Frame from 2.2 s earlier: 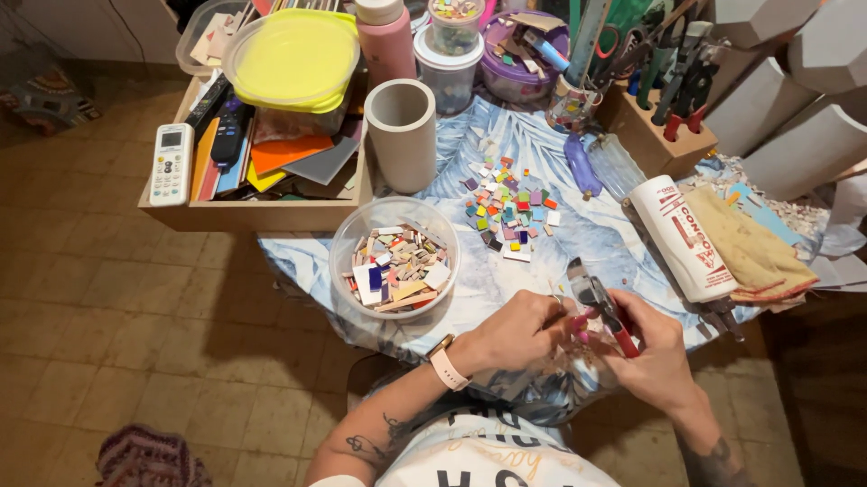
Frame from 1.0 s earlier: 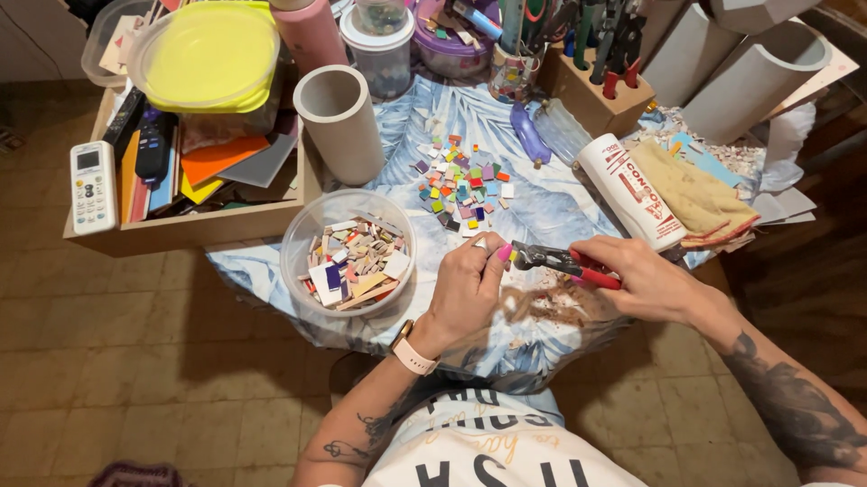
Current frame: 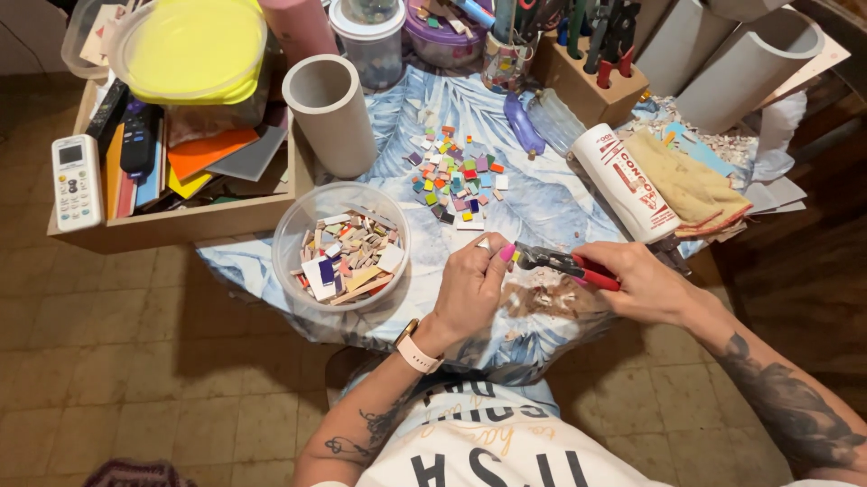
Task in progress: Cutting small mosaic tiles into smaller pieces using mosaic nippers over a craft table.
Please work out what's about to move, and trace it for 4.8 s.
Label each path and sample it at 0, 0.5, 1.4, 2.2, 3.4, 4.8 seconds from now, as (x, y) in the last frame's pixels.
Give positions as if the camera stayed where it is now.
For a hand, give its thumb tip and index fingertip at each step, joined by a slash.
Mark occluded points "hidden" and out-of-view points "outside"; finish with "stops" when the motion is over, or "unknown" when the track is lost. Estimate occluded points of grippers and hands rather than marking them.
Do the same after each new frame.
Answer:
red-handled mosaic nippers: (568, 265) (626, 216) stops
left hand: (507, 245)/(507, 270) (485, 222)/(481, 232) (337, 208)/(345, 182) (297, 233)/(304, 239) (327, 222)/(331, 201) (310, 196)/(309, 173)
right hand: (583, 281)/(574, 269) (603, 239)/(601, 219) (602, 228)/(602, 214) (584, 233)/(592, 214) (593, 231)/(599, 211) (586, 228)/(594, 212)

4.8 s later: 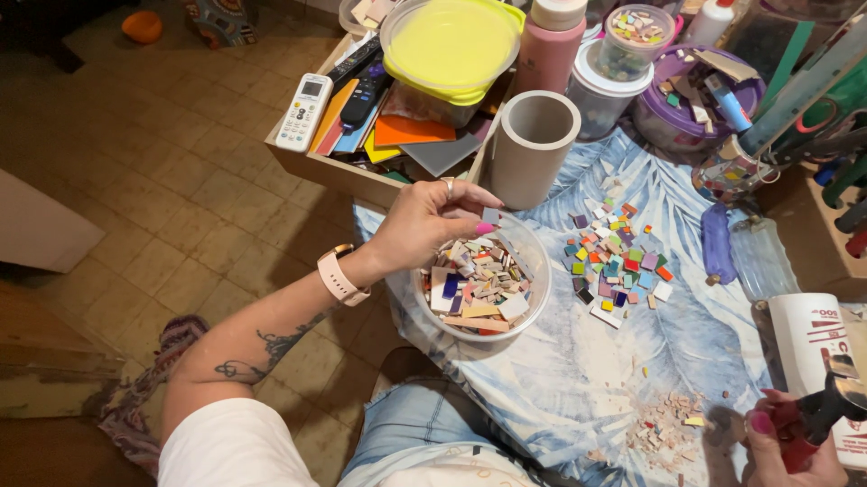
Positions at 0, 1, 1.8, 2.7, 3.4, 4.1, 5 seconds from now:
left hand: (488, 228)/(498, 207) (473, 252)/(482, 249) (480, 249)/(470, 250) (486, 249)/(465, 254) (483, 246)/(468, 255) (478, 241)/(461, 249) (476, 254)/(461, 260)

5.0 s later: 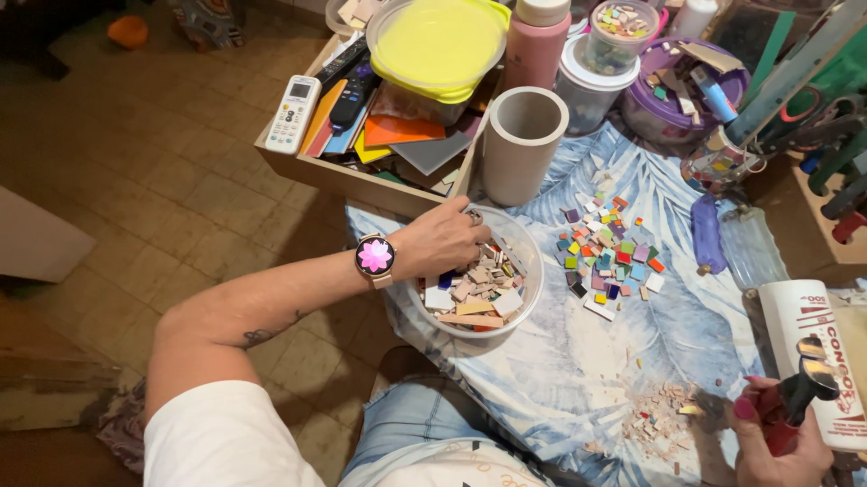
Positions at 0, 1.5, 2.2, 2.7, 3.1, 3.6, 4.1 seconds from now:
red-handled mosaic nippers: (794, 396) (778, 389) (774, 388) (770, 386) (763, 385) (771, 402) (464, 377)
small brownish tile piece: hidden (476, 217) (483, 229) (484, 231) (597, 249) hidden hidden
left hand: (469, 249)/(454, 255) (471, 222)/(478, 217) (478, 233)/(489, 221) (478, 245)/(490, 222) (591, 265)/(598, 259) (632, 261)/(653, 237) (491, 372)/(522, 329)
right hand: (737, 393)/(755, 385) (729, 391)/(744, 377) (727, 393)/(742, 377) (725, 393)/(740, 373) (720, 398)/(736, 375) (720, 402)/(739, 385) (476, 408)/(481, 358)

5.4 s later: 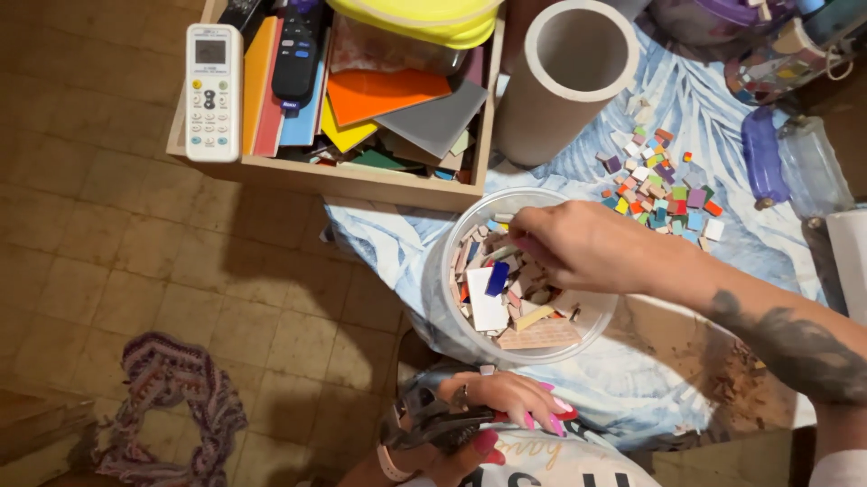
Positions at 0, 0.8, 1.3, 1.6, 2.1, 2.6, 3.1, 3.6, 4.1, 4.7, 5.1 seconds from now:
red-handled mosaic nippers: (458, 421) outside outside outside (779, 407) outside outside (858, 409) outside (769, 326) (754, 321)
light green tile strip: (503, 252) (593, 275) (716, 371) outside (767, 403) (719, 335) (645, 295) (656, 316) (687, 312) (723, 337) (730, 338)
left hand: (500, 442)/(531, 428) outside/(687, 461) outside outside outside (737, 374)/(673, 278) (651, 303)/(656, 279) (652, 325)/(657, 285) (701, 333)/(698, 320) (722, 334)/(706, 331) (729, 335)/(712, 337)
right hand: (518, 247)/(519, 240) (641, 272)/(627, 284) (764, 394)/(728, 382) (785, 437)/(752, 388) (723, 475)/(749, 407) (804, 464)/(828, 410) (779, 467)/(787, 410) (778, 452)/(774, 395) (837, 445)/(797, 419) (811, 372)/(795, 316) (801, 371)/(777, 310)

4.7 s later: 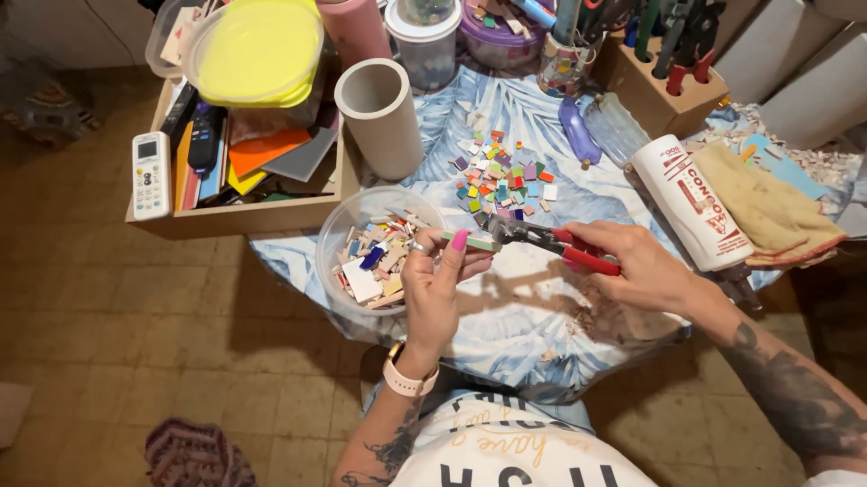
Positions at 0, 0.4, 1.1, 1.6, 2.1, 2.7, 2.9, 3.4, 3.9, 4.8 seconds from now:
red-handled mosaic nippers: (547, 241) (549, 243) (549, 248) (557, 246) (557, 249) (556, 250) (556, 251) (600, 230) (611, 249) (640, 285)
light green tile strip: (471, 242) (479, 242) (483, 244) (489, 235) (490, 238) (490, 239) (492, 240) (512, 226) (527, 211) (571, 276)
left hand: (461, 237)/(466, 243) (469, 238)/(473, 247) (467, 240)/(471, 248) (479, 229)/(502, 214) (477, 229)/(500, 219) (478, 230)/(500, 224) (478, 229)/(497, 213) (484, 210)/(509, 197) (512, 197)/(547, 178) (564, 273)/(546, 295)
right hand: (585, 268)/(563, 228) (592, 273)/(563, 231) (589, 279)/(563, 244) (598, 281)/(573, 252) (596, 281)/(573, 256) (594, 284)/(570, 257) (593, 286)/(571, 258) (612, 276)/(605, 248) (622, 293)/(620, 256) (688, 323)/(656, 273)

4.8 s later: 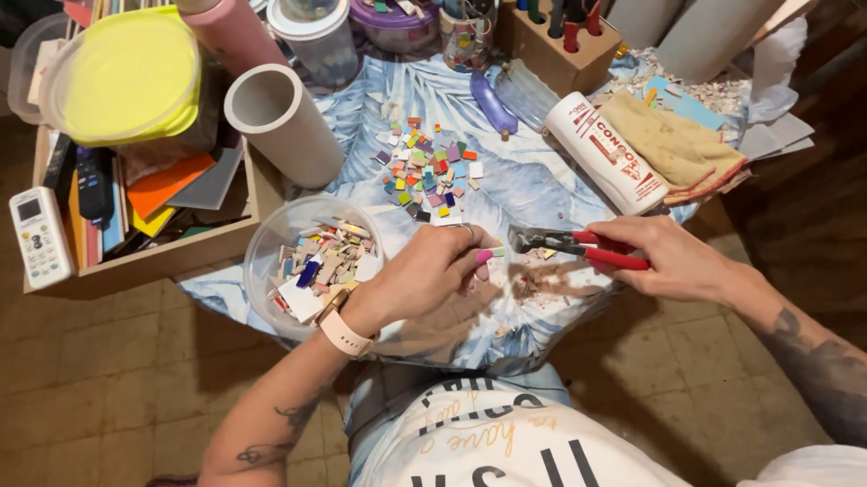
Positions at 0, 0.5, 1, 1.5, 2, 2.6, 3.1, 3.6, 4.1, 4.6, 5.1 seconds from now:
red-handled mosaic nippers: (572, 243) (572, 259) (574, 258) (572, 258) (570, 260) (572, 257) (571, 257) (570, 256) (574, 244) (594, 234) (632, 255)
light green tile strip: (496, 252) (506, 265) (507, 270) (508, 269) (508, 268) (504, 262) (505, 260) (506, 258) (506, 254) hidden hidden
left hand: (489, 250)/(477, 275) (502, 261)/(486, 279) (489, 268)/(488, 285) (492, 265)/(493, 280) (500, 264)/(493, 279) (501, 261)/(498, 281) (499, 258)/(498, 276) (501, 257)/(502, 276) (496, 254)/(502, 269) (472, 206)/(471, 213) (470, 384)/(481, 335)
right hand: (620, 271)/(584, 229) (611, 279)/(580, 241) (614, 282)/(582, 245) (613, 281)/(580, 244) (611, 284)/(577, 243) (621, 279)/(588, 257) (622, 280)/(585, 256) (621, 276)/(585, 257) (611, 263)/(594, 251) (608, 272)/(604, 233) (590, 291)/(574, 274)

